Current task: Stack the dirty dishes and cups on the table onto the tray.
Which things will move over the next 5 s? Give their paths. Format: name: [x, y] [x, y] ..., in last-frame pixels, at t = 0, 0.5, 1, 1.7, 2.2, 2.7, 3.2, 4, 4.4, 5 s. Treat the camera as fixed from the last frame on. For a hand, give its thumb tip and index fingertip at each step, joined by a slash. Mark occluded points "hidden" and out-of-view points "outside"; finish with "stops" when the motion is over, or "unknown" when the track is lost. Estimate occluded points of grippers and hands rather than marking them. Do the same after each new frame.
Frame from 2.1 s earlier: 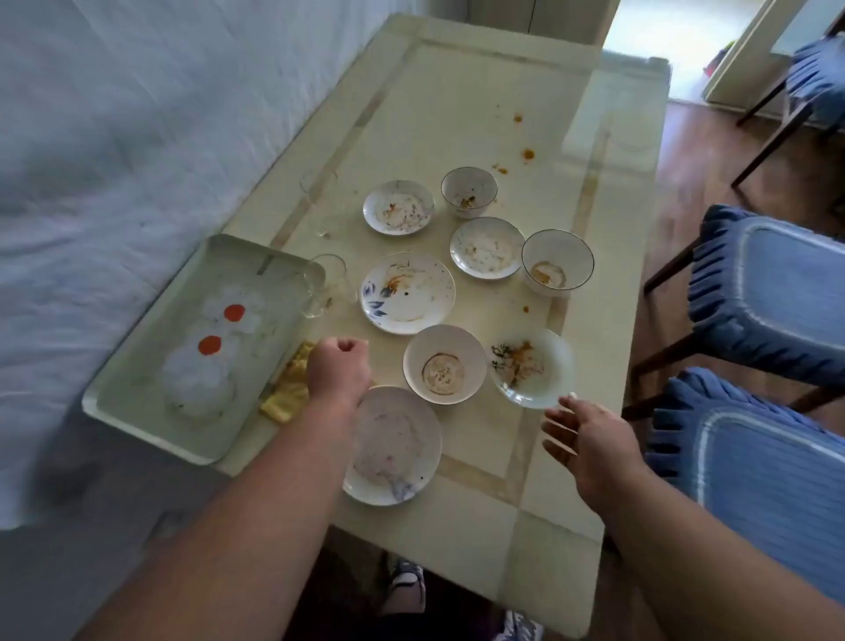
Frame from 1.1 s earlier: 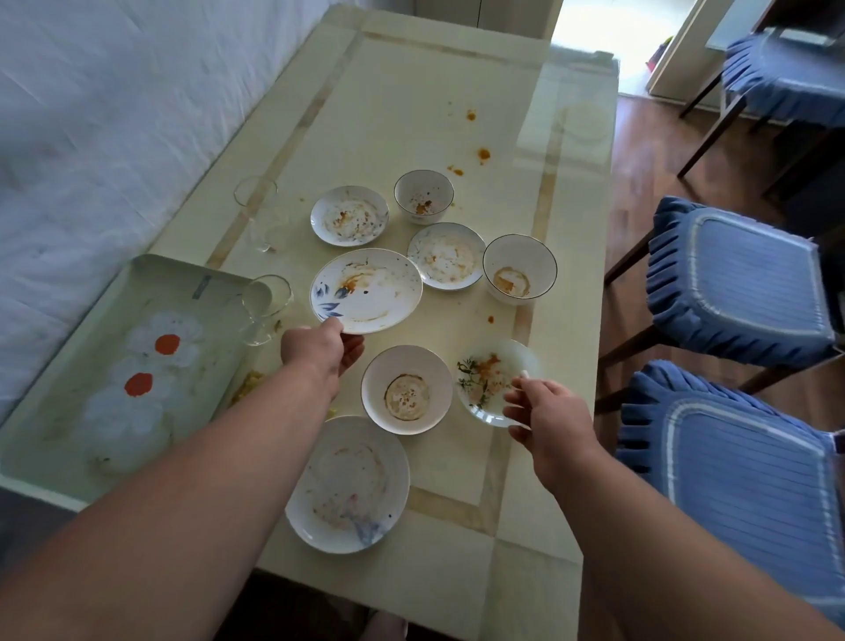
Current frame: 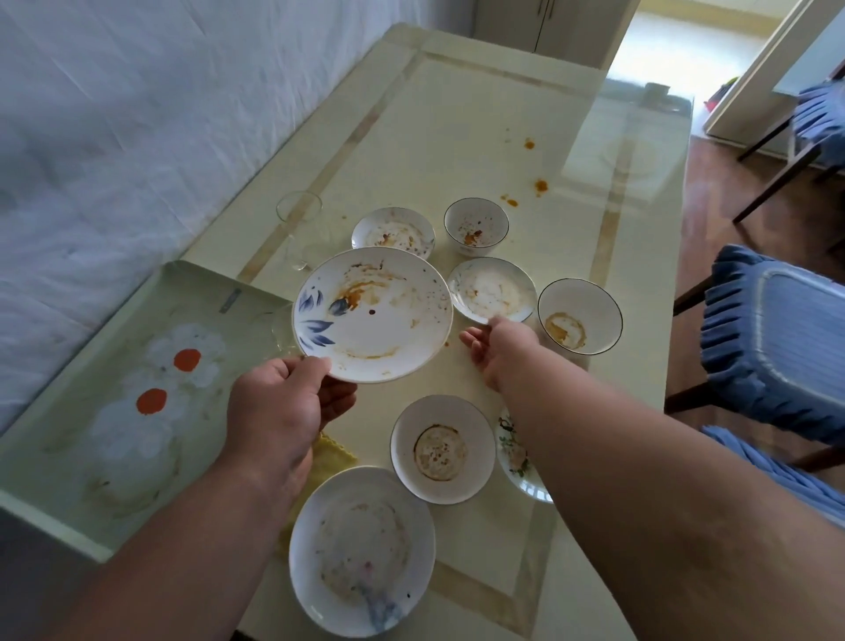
white plate with blue leaf pattern: [372, 315] [337, 347] [329, 553] [352, 562] [355, 552] [366, 536] stops
small white plate with dark rim: [491, 291] [482, 323] [502, 458] [418, 551] [377, 552] [368, 555] [366, 537] stops
small white saucer with food specks: [392, 234] [392, 234] [392, 234] [392, 234] [392, 234] [392, 234] [392, 234] [392, 234] [392, 234] [385, 251]
left hand: [321, 360]/[329, 365] [277, 417]/[289, 424] [283, 628]/[290, 633] [323, 633]/[332, 635] [336, 598]/[332, 621] [242, 625]/[263, 636] [245, 581]/[268, 586] [409, 283]/[415, 299] [384, 277]/[378, 275] [372, 288]/[374, 275]
right hand: [491, 325]/[475, 333] [503, 359]/[494, 377] [535, 504]/[528, 515] [467, 593]/[457, 615] [427, 583]/[423, 611] [413, 586]/[414, 612] [409, 563]/[427, 592] [563, 367]/[548, 392] [628, 428]/[612, 442] [612, 467]/[609, 484]

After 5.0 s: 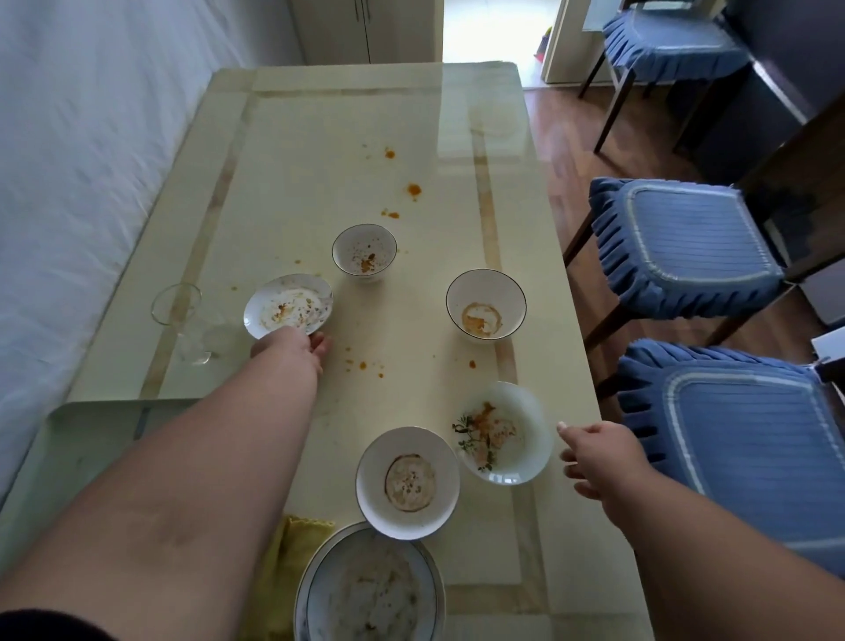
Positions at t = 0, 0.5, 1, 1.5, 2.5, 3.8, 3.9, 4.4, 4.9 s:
large white plate with faded blue motif: [370, 599] [370, 599] [370, 599] [370, 599] [370, 599] [370, 599] [370, 599] [377, 618] outside
small white saucer with food specks: [288, 307] [299, 340] [292, 530] outside [370, 617] hidden hidden hidden hidden
pale green plate with herb scraps: [503, 432] [497, 432] [543, 439] [509, 467] [393, 593] [367, 612] [367, 609] [368, 604] outside
left hand: [288, 349]/[287, 334] [293, 379]/[299, 385] [288, 610]/[305, 600] outside outside outside outside outside outside
right hand: [560, 427]/[563, 443] [543, 445]/[545, 461] [596, 444]/[588, 461] [576, 477]/[574, 493] [464, 569]/[451, 588] [408, 582]/[439, 589] [407, 576]/[438, 577] [410, 578]/[419, 578] [332, 604]/[349, 597]

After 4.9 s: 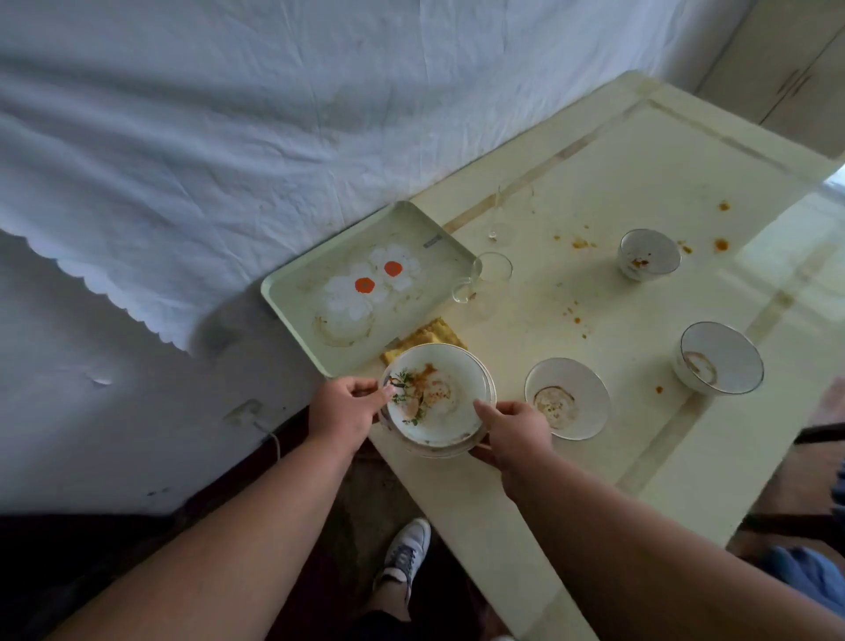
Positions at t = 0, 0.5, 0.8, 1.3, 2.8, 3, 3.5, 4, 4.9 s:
large white plate with faded blue motif: [437, 406] [357, 319] [332, 303] [326, 300] hidden hidden hidden hidden hidden
pale green plate with herb scraps: [437, 394] [357, 306] [334, 291] [326, 289] stops
white bowl with brown ring stain: [566, 399] [566, 399] [566, 399] [566, 399] [566, 399] [566, 400] [601, 390] [606, 387] [598, 391]
white dark-rimmed bowl with orange stain: [720, 358] [720, 358] [720, 358] [720, 358] [720, 358] [720, 358] [720, 358] [709, 361] [619, 384]
left hand: [393, 389]/[380, 386] [320, 305]/[306, 306] [298, 288]/[288, 287] [287, 284]/[283, 288] [547, 365]/[538, 363] [540, 368]/[540, 369] [561, 371]/[565, 371] [562, 377]/[558, 376] [557, 382]/[557, 378]
right hand: [476, 405]/[482, 414] [391, 312]/[398, 321] [362, 296]/[373, 304] [351, 296]/[357, 304] [711, 412]/[703, 425] [732, 421]/[714, 432] [741, 381]/[719, 397] [737, 400]/[722, 401] [672, 419]/[649, 420]

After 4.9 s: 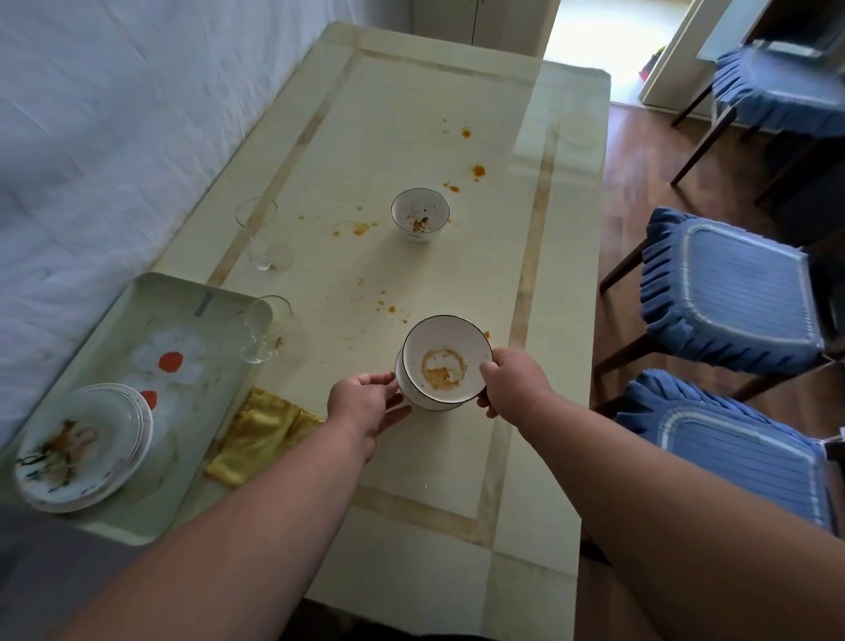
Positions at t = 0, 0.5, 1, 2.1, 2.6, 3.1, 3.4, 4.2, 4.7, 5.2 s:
white bowl with brown ring stain: [430, 379] [437, 379] [437, 379] [437, 379] [437, 379] [437, 379] [437, 381] [308, 319] [118, 313] [118, 332]
white dark-rimmed bowl with orange stain: [446, 359] [438, 368] [438, 375] [438, 375] [438, 375] [438, 375] [438, 373] [313, 309] [123, 305] [122, 327]
small dark-rimmed bowl with red specks: [420, 214] [420, 214] [420, 214] [434, 320] [440, 355] [438, 366] [438, 366] [305, 299] [104, 298] [105, 320]
left hand: [396, 389]/[395, 383] [382, 332]/[382, 333] [404, 238]/[395, 250] [403, 318]/[404, 327] [415, 349]/[404, 358] [421, 359]/[394, 365] [415, 349]/[390, 359] [259, 290]/[272, 315] [32, 268]/[93, 312] [31, 288]/[112, 330]
right hand: [497, 370]/[483, 379] [481, 370]/[478, 379] [503, 333]/[495, 364] [497, 303]/[482, 316] [469, 351]/[465, 348] [471, 360]/[474, 354] [466, 360]/[465, 354] [350, 284]/[346, 286] [164, 286]/[169, 296] [135, 271]/[148, 319]

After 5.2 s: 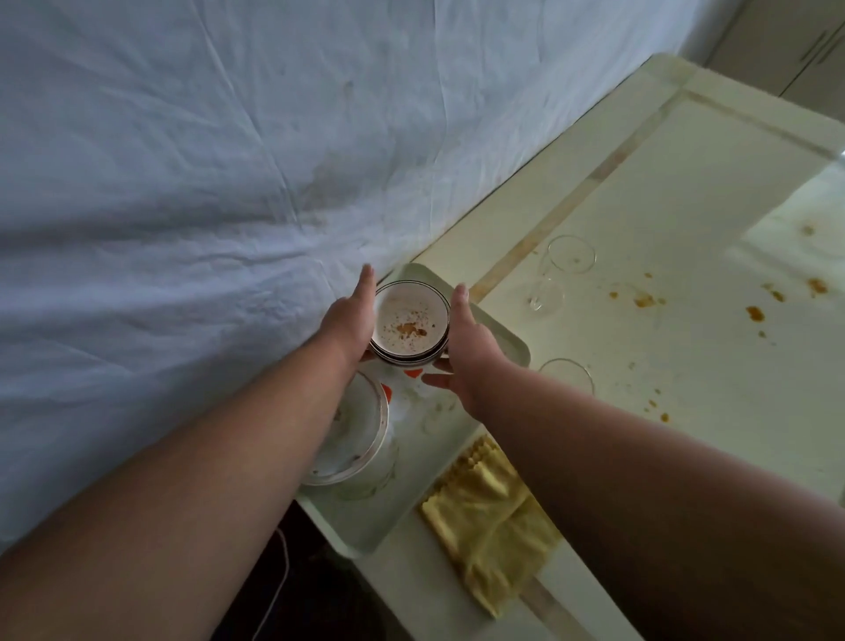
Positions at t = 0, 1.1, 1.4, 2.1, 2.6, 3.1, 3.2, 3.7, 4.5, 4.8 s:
clear glass cup with handle: [564, 268] [564, 268] [564, 268] [492, 280] [487, 337] [475, 349] stops
clear glass cup with handle: [564, 377] [564, 377] [564, 377] [555, 389] [595, 423] [526, 435] [494, 433] [420, 423] stops
left hand: [364, 261]/[376, 310] [574, 277]/[526, 233] [605, 273]/[551, 214] [540, 276]/[478, 225] [523, 352]/[497, 286] [499, 342]/[466, 278] [463, 321]/[434, 278] [327, 358]/[311, 350] [243, 425]/[237, 429] [279, 427]/[272, 447]
right hand: [459, 283]/[432, 326] [697, 341]/[657, 352] [740, 399]/[696, 403] [543, 420]/[584, 350] [579, 452]/[618, 390] [505, 480]/[546, 398] [473, 480]/[510, 400] [398, 466]/[433, 393] [525, 372]/[544, 360] [515, 350]/[538, 343]

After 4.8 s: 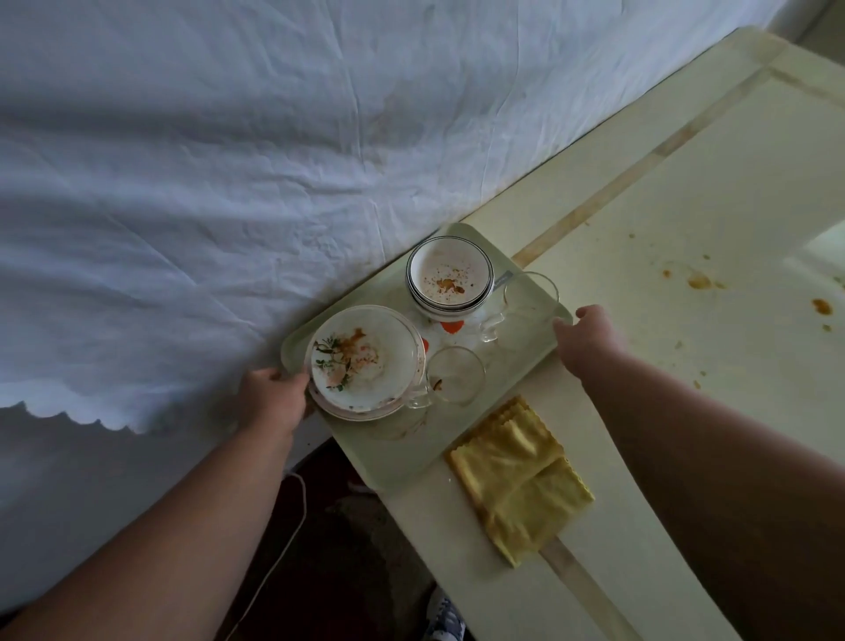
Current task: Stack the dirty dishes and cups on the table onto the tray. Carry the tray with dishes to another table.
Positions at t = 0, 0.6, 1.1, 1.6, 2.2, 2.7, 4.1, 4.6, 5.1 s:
pale green plate with herb scraps: [363, 358] [363, 359] [369, 361] [371, 363] [418, 338] [773, 394] hidden hidden hidden
small dark-rimmed bowl with red specks: [450, 274] [450, 275] [484, 311] [484, 314] [565, 307] outside hidden hidden hidden
clear glass cup with handle: [523, 303] [523, 310] [538, 373] [536, 373] [604, 385] outside hidden hidden hidden
clear glass cup with handle: [450, 378] [448, 384] [427, 416] [422, 415] [464, 409] [703, 489] hidden hidden hidden
green tray with flower print: [425, 355] [424, 360] [435, 376] [432, 377] [475, 368] [730, 455] hidden hidden hidden
left hand: [318, 363]/[310, 382] [308, 400]/[322, 400] [334, 424]/[338, 441] [313, 408]/[317, 429] [340, 375]/[342, 394] [562, 354]/[552, 379] unknown
right hand: [558, 316]/[581, 313] [569, 323]/[560, 319] [590, 399]/[584, 390] [564, 355]/[560, 347] [642, 368]/[635, 368] outside unknown

